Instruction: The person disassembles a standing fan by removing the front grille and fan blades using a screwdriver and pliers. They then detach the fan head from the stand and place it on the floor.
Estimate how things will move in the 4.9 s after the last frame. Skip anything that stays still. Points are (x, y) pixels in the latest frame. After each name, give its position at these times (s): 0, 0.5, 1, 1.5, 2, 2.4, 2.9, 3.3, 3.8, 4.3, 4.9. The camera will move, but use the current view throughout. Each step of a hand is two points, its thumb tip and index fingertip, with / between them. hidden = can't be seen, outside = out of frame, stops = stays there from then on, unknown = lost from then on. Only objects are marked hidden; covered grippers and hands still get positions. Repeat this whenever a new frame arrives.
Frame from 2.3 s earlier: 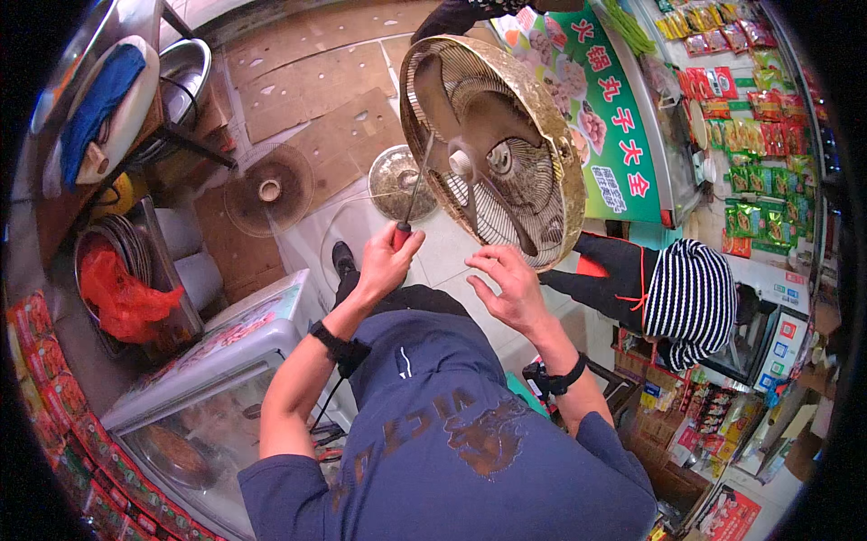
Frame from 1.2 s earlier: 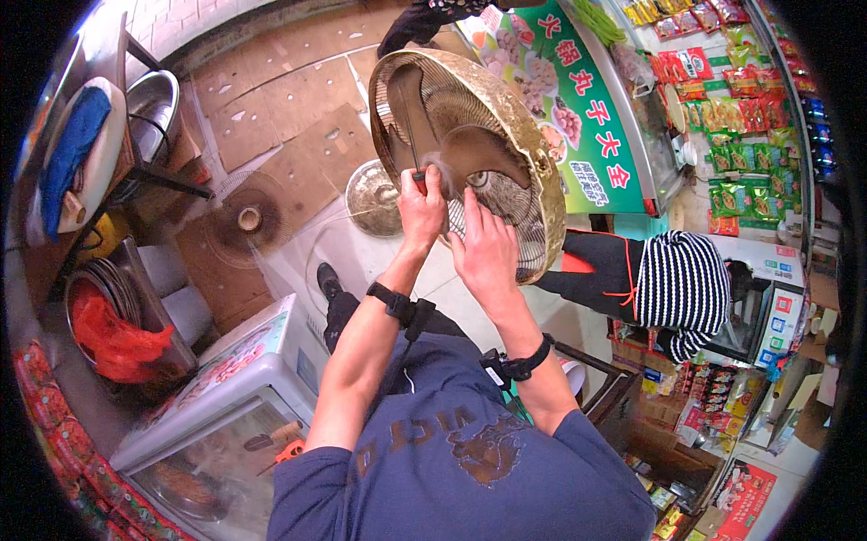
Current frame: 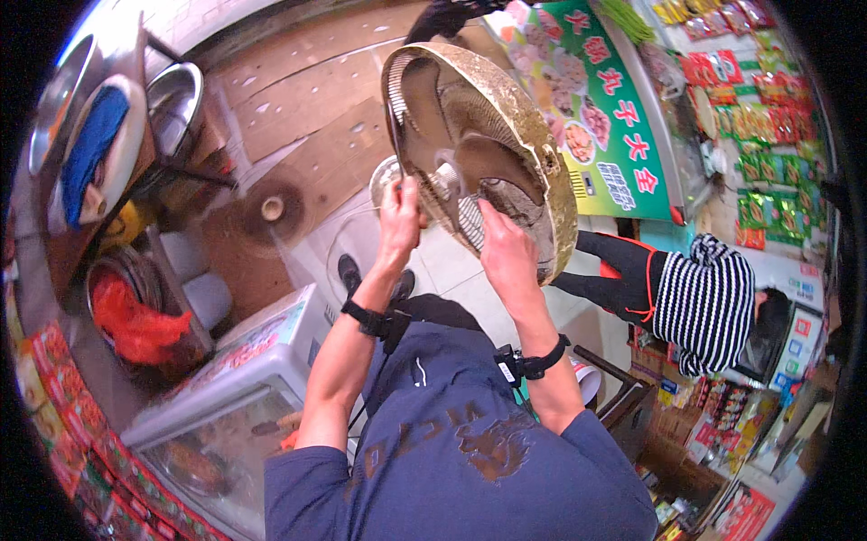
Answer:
red-handled screwdriver: (402, 170) (253, 377) (261, 397) stops
dusty brown fan blade: (451, 170) (452, 167) (437, 156) (436, 173) (435, 191) (429, 203) (442, 179) stops
small white blade cap: (444, 174) (444, 174) (444, 174) (437, 176) (430, 177) (425, 178) (441, 186) stops
grimy standing fan with rear grille: (485, 162) (477, 154) (467, 148) (432, 165) (445, 159) (442, 163) (465, 166) (470, 168) (468, 168) (475, 166) (476, 170)
left hand: (406, 179)/(415, 184) (273, 376)/(266, 377) (281, 327)/(283, 322) (392, 146)/(417, 179) (395, 147)/(395, 163) (415, 170)/(407, 165) (429, 183)/(421, 176) (436, 184)/(422, 172) (436, 188)/(424, 175) (441, 189)/(430, 170) (443, 189)/(430, 175)
right hand: (487, 226)/(484, 199) (458, 253)/(477, 203) (447, 234)/(462, 199) (433, 241)/(440, 220) (446, 237)/(449, 209) (448, 237)/(454, 209) (458, 242)/(467, 204) (458, 245)/(471, 206) (457, 244)/(472, 207) stops

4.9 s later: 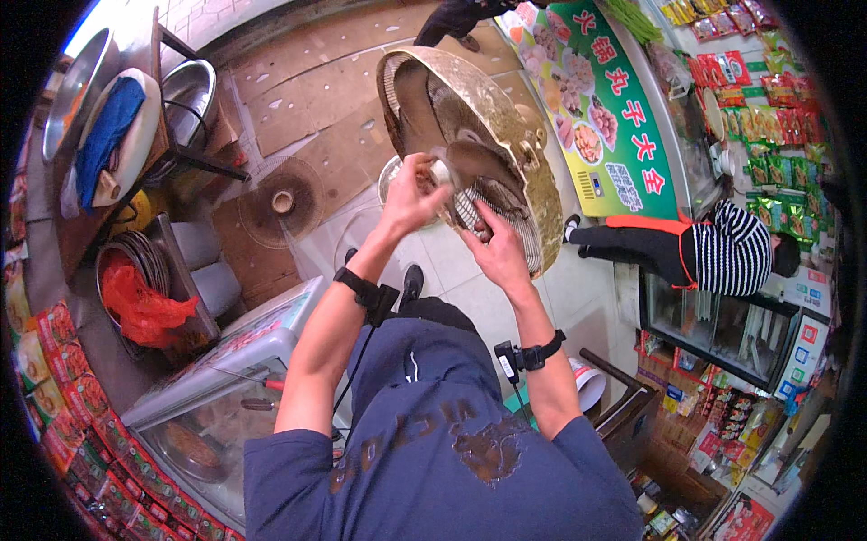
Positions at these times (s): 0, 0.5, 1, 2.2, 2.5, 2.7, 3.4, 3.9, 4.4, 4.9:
small white blade cap: (439, 172) (437, 174) (432, 172) (429, 176) (427, 175) (381, 193) (287, 176) stops
left hand: (446, 177)/(434, 164) (447, 185)/(434, 171) (444, 185)/(432, 167) (439, 182)/(423, 155) (437, 180)/(428, 162) (404, 192)/(389, 176) (410, 221)/(404, 214) (463, 194)/(432, 171) (493, 177)/(419, 134) (481, 174)/(425, 134)
right hand: (464, 235)/(477, 202) (464, 235)/(477, 203) (463, 234)/(476, 202) (461, 231)/(485, 193) (461, 229)/(485, 191) (462, 227)/(487, 190) (465, 236)/(489, 196) (477, 239)/(482, 202) (487, 232)/(502, 189) (488, 168)/(476, 179)

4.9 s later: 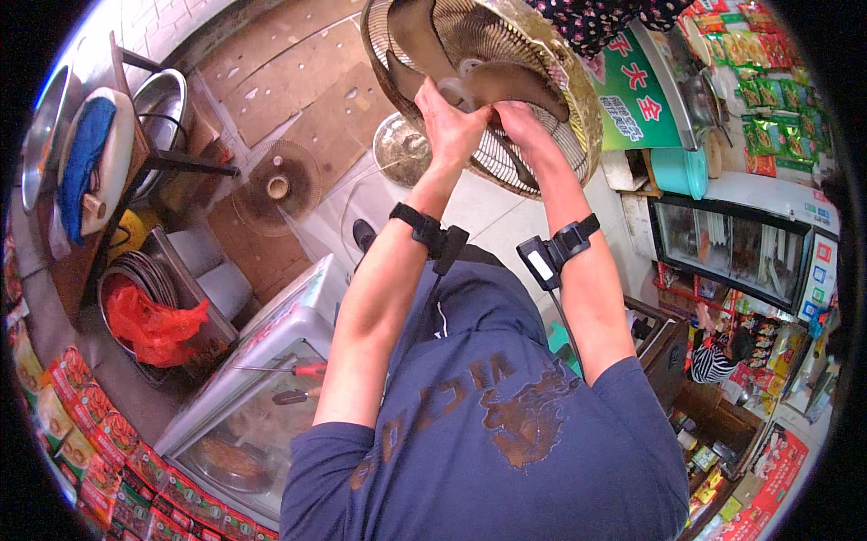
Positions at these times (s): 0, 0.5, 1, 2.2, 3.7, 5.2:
dusty brown fan blade: (457, 93) (463, 111) (465, 96) (463, 105) (446, 112) (495, 99)
grimy standing fan with rear grille: (485, 81) (483, 86) (487, 89) (483, 95) (469, 97) (515, 73)
left hand: (489, 107)/(422, 77) (446, 131)/(448, 92) (447, 110)/(464, 79) (448, 110)/(468, 90) (424, 119)/(439, 91) (490, 102)/(494, 102)
right hand: (493, 103)/(482, 116) (479, 143)/(489, 119) (472, 133)/(488, 123) (459, 138)/(473, 117) (451, 138)/(464, 117) (495, 119)/(506, 84)

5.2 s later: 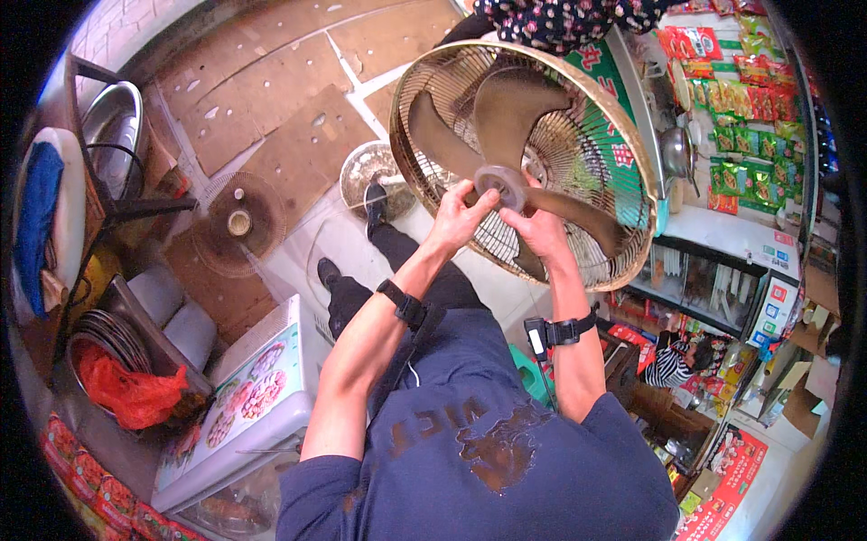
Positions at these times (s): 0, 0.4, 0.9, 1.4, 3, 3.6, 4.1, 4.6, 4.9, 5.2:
dusty brown fan blade: (500, 187) (480, 217) (468, 228) (460, 223) (446, 209) (447, 212) (443, 208) (443, 217) stops
grimy standing fan with rear grille: (526, 160) (515, 188) (501, 196) (494, 188) (478, 176) (491, 190) (476, 175) (482, 184) stops
left hand: (496, 192)/(496, 186) (481, 218)/(480, 208) (469, 227)/(469, 218) (470, 245)/(417, 198) (474, 227)/(420, 177) (466, 226)/(407, 175) (482, 234)/(440, 180) (473, 236)/(425, 181) (473, 237)/(424, 181) (453, 238)/(425, 187)
right hand: (499, 212)/(512, 167) (484, 241)/(497, 195) (473, 258)/(478, 209) (481, 257)/(489, 198) (467, 187)/(451, 189) (498, 182)/(469, 194) (475, 171)/(456, 182) (483, 179)/(468, 182) (480, 183)/(463, 182) (474, 190)/(455, 200)

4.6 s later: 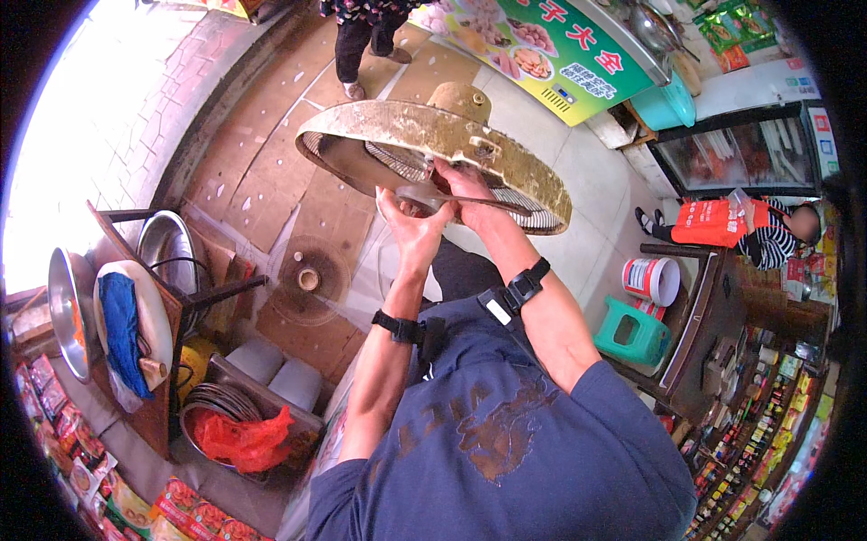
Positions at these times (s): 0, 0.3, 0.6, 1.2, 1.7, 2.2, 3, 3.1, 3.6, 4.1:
dusty brown fan blade: (420, 199) (422, 201) (427, 201) (440, 181) (445, 187) (436, 193) (433, 220) (431, 219) (431, 224) (422, 225)
grimy standing fan with rear grille: (436, 157) (437, 159) (440, 157) (456, 142) (461, 146) (444, 155) (430, 179) (428, 176) (424, 180) (422, 186)
left hand: (452, 203)/(396, 179) (453, 204)/(395, 179) (442, 213)/(399, 183) (435, 187)/(408, 164) (439, 191)/(417, 176) (430, 233)/(434, 210) (422, 213)/(423, 211) (417, 213)/(424, 208) (410, 220)/(416, 214) (408, 223)/(421, 206)
right hand: (433, 153)/(426, 161) (433, 157)/(423, 163) (435, 165)/(429, 181) (453, 159)/(448, 155) (453, 162)/(444, 166) (445, 163)/(436, 179) (423, 180)/(414, 184) (419, 180)/(411, 183) (411, 184)/(406, 180) (425, 205)/(424, 189)

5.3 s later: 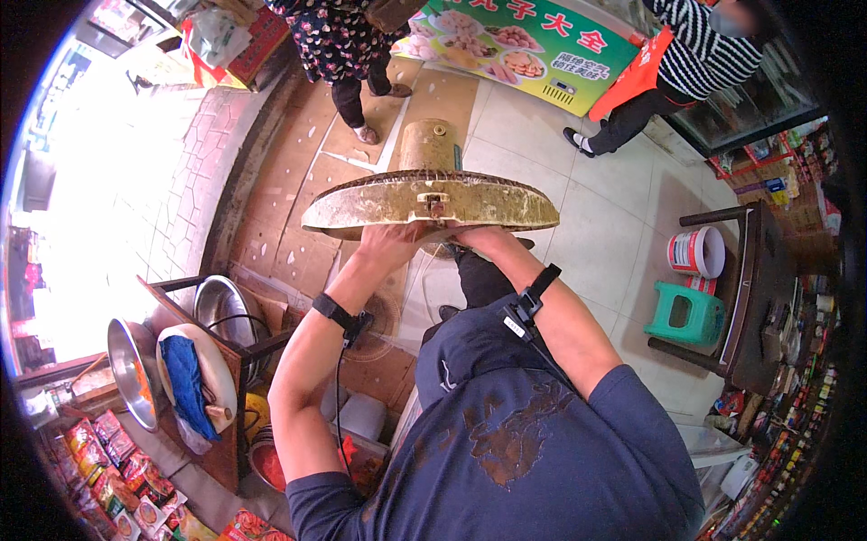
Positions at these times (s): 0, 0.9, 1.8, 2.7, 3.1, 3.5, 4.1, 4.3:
dusty brown fan blade: (436, 235) (440, 223) (433, 226) (380, 354) (358, 319) stops
grimy standing fan with rear grille: (431, 197) (429, 196) (433, 192) (462, 166) (462, 169) (450, 177) (441, 177) (435, 178)
left hand: (425, 231)/(431, 209) (419, 234)/(423, 218) (411, 252)/(422, 237) (374, 356)/(373, 364) (368, 365)/(361, 369) (417, 283)/(410, 276) (443, 177)/(424, 177) (435, 174)/(424, 178)
right hand: (440, 215)/(436, 204) (429, 198)/(427, 200) (432, 186)/(427, 199) (471, 166)/(466, 189) (468, 173)/(466, 193) (476, 233)/(476, 229) (570, 244)/(551, 174) (545, 240)/(521, 175)

